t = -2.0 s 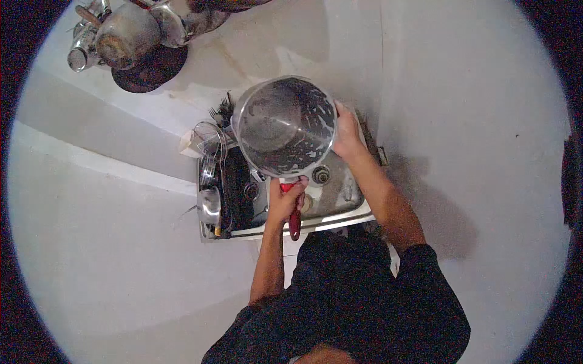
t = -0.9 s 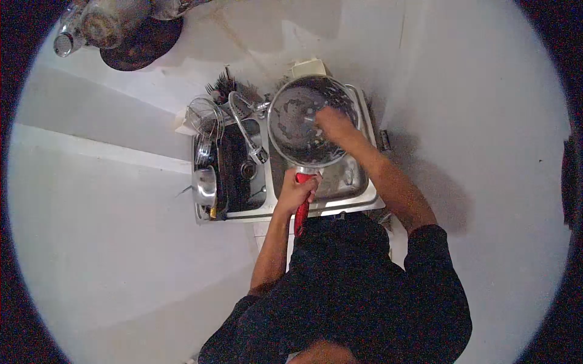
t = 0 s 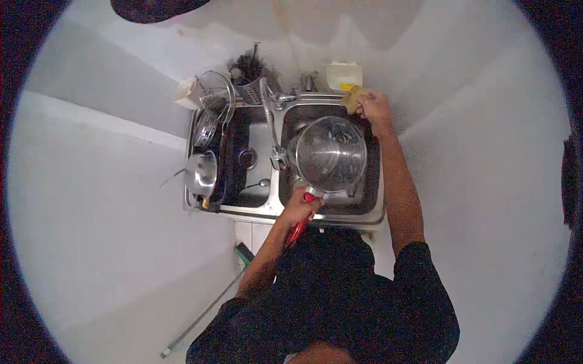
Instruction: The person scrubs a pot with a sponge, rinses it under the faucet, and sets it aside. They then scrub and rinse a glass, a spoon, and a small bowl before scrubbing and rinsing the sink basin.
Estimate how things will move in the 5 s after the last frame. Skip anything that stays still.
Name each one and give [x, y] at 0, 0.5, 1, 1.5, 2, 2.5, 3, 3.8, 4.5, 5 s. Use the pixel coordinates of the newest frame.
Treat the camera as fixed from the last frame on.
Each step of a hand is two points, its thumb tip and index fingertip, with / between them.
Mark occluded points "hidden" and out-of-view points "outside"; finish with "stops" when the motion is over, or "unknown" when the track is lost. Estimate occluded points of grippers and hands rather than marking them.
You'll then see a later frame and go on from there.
steel pot with red handle: [331, 155] [310, 154] [309, 150] [308, 151] [305, 153] [299, 153] [308, 145] [310, 147] [302, 149] [302, 151]
yellowish sponge: [353, 98] [341, 82] stops
clear drinking glass: hidden hidden hidden hidden hidden hidden [312, 199] [317, 182] [247, 166] [259, 166]
left hand: [323, 203]/[321, 200] [309, 192]/[308, 189] [303, 177]/[309, 182] [297, 177]/[301, 181] [287, 182]/[290, 179] [280, 187]/[283, 183] [287, 181]/[291, 171] [293, 183]/[293, 177] [293, 188]/[292, 176] [294, 192]/[295, 183]
right hand: [357, 98]/[358, 95] [292, 98]/[290, 85] [300, 131]/[298, 126] [289, 174]/[288, 171] [282, 169]/[282, 162] [284, 180]/[289, 173] [311, 196]/[317, 192] [328, 185]/[333, 184] [251, 167]/[259, 166] [260, 167]/[261, 160]

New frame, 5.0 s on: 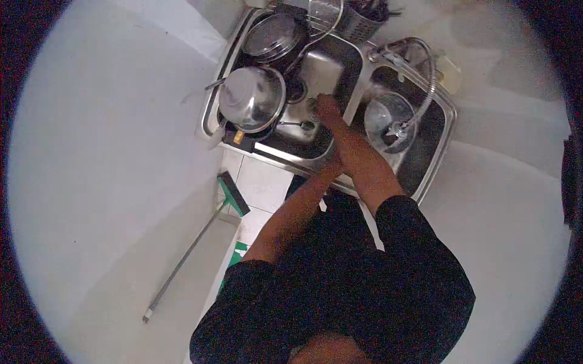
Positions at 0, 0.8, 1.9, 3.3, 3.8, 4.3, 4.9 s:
steel pot with red handle: [390, 123] [400, 148] [400, 155] [404, 147] [394, 146] [408, 140] [405, 147]
flexible chrome faucet spout: [395, 133] [395, 133] [402, 124] [389, 114] [418, 118] [405, 127] [411, 115]
left hand: [366, 161]/[366, 150] [369, 178]/[371, 173] [376, 188]/[369, 186] [379, 180]/[374, 180] [370, 182]/[366, 181] [386, 178]/[380, 178] [381, 188]/[376, 186]
right hand: [313, 108]/[318, 100] [369, 147]/[366, 141] [394, 133]/[404, 113] [381, 122]/[391, 106] [412, 123]/[420, 108] [399, 137]/[408, 121] [406, 120]/[415, 105]

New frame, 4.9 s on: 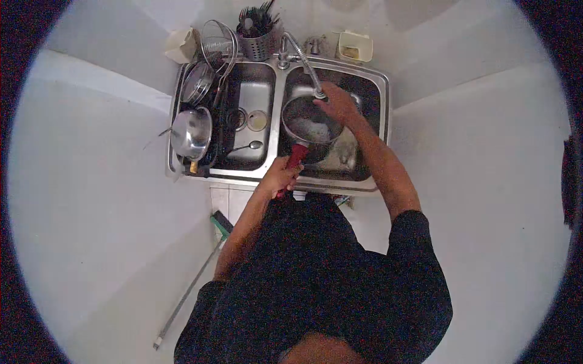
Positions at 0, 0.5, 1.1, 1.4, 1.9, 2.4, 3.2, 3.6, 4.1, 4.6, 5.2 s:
steel pot with red handle: [312, 124] [310, 116] [318, 130] [313, 129] [311, 129] [310, 121] [319, 121] [320, 122] [324, 130] [328, 128] [337, 123]
flexible chrome faucet spout: [321, 96] [322, 106] [307, 99] [329, 95] [319, 108] stops
left hand: [304, 169]/[298, 169] [306, 156]/[302, 159] [309, 170]/[305, 172] [307, 167]/[303, 172] [306, 170]/[302, 172] [306, 168]/[303, 169] [312, 164]/[308, 164] [313, 165]/[308, 166] [317, 170]/[310, 173] [322, 169]/[317, 164] [354, 173]/[355, 166]
right hand: [316, 102]/[320, 86] [318, 118]/[321, 100] [302, 106]/[307, 91] [325, 99]/[327, 84] [311, 111]/[307, 108] [328, 107]/[317, 101] [349, 101]/[347, 92] [308, 101]/[308, 99] [313, 129]/[312, 129] [332, 128]/[332, 145] [333, 149]/[332, 150]

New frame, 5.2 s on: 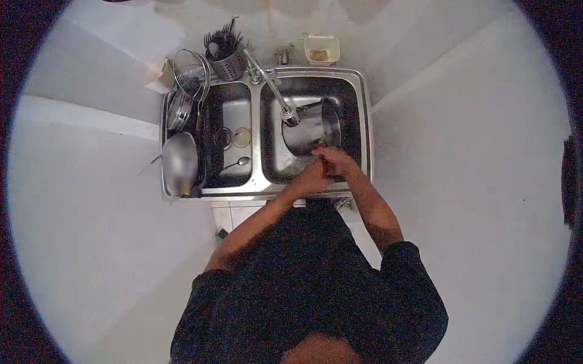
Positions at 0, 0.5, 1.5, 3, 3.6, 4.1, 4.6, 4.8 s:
steel pot with red handle: [312, 127] [318, 132] [302, 143] [311, 129] [319, 137] [317, 145] [310, 137] [318, 142]
left hand: [333, 174]/[334, 166] [289, 151]/[285, 149] [286, 150]/[274, 143] [276, 129]/[286, 128] [280, 127]/[291, 130] [280, 150]/[285, 153] [277, 143]/[282, 142] [288, 145]/[294, 141]
right hand: [314, 153]/[314, 155] [328, 162]/[329, 163] [327, 184]/[326, 180] [322, 170]/[319, 163] [335, 163]/[326, 159] [337, 175]/[332, 178] [328, 186]/[333, 170] [335, 189]/[342, 181]

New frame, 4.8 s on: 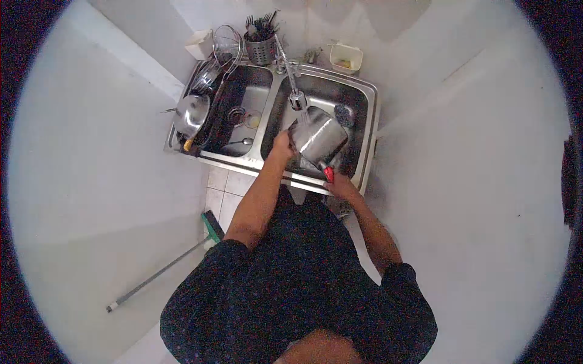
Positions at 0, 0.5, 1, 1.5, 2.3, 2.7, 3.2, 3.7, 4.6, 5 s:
left hand: [290, 129]/[297, 128] [282, 140]/[291, 141] [282, 140]/[294, 141] [288, 130]/[296, 133] [294, 127]/[301, 133] [296, 127]/[302, 128] [287, 134]/[298, 130] [292, 144]/[303, 139] [294, 119]/[302, 126] [287, 122]/[290, 124]
right hand: [324, 185]/[333, 181] [334, 189]/[343, 181] [336, 183]/[343, 176] [335, 183]/[344, 179] [335, 189]/[343, 184] [330, 180]/[336, 179] [332, 169]/[336, 165] [321, 169]/[323, 174] [343, 181]/[343, 170] [338, 183]/[342, 170]

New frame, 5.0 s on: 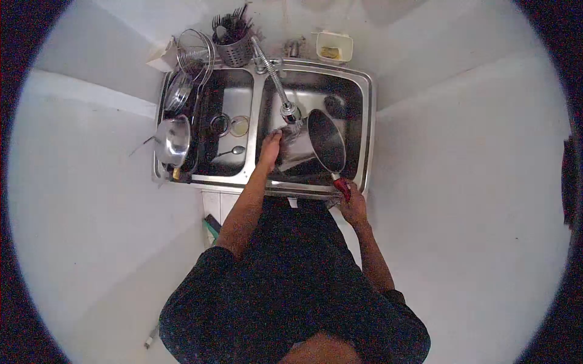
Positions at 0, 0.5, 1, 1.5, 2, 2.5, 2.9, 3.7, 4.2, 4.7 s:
steel pot with red handle: [312, 144] [313, 136] [328, 133] [309, 142] [306, 121] [316, 120] [302, 127] [312, 148] [323, 136] [337, 134]
left hand: [279, 131]/[282, 130] [292, 141]/[294, 140] [300, 141]/[302, 138] [287, 138]/[275, 141] [285, 137]/[286, 140] [276, 125]/[288, 134] [264, 128]/[275, 129] [279, 167]/[297, 182] [306, 163]/[309, 159] [291, 143]/[295, 143]
right hand: [343, 193]/[346, 180] [335, 189]/[343, 174] [346, 182]/[354, 178] [339, 185]/[346, 181] [322, 175]/[330, 168] [331, 176]/[338, 167] [328, 184]/[332, 173] [359, 178]/[362, 165] [347, 198]/[349, 194] [334, 196]/[340, 190]

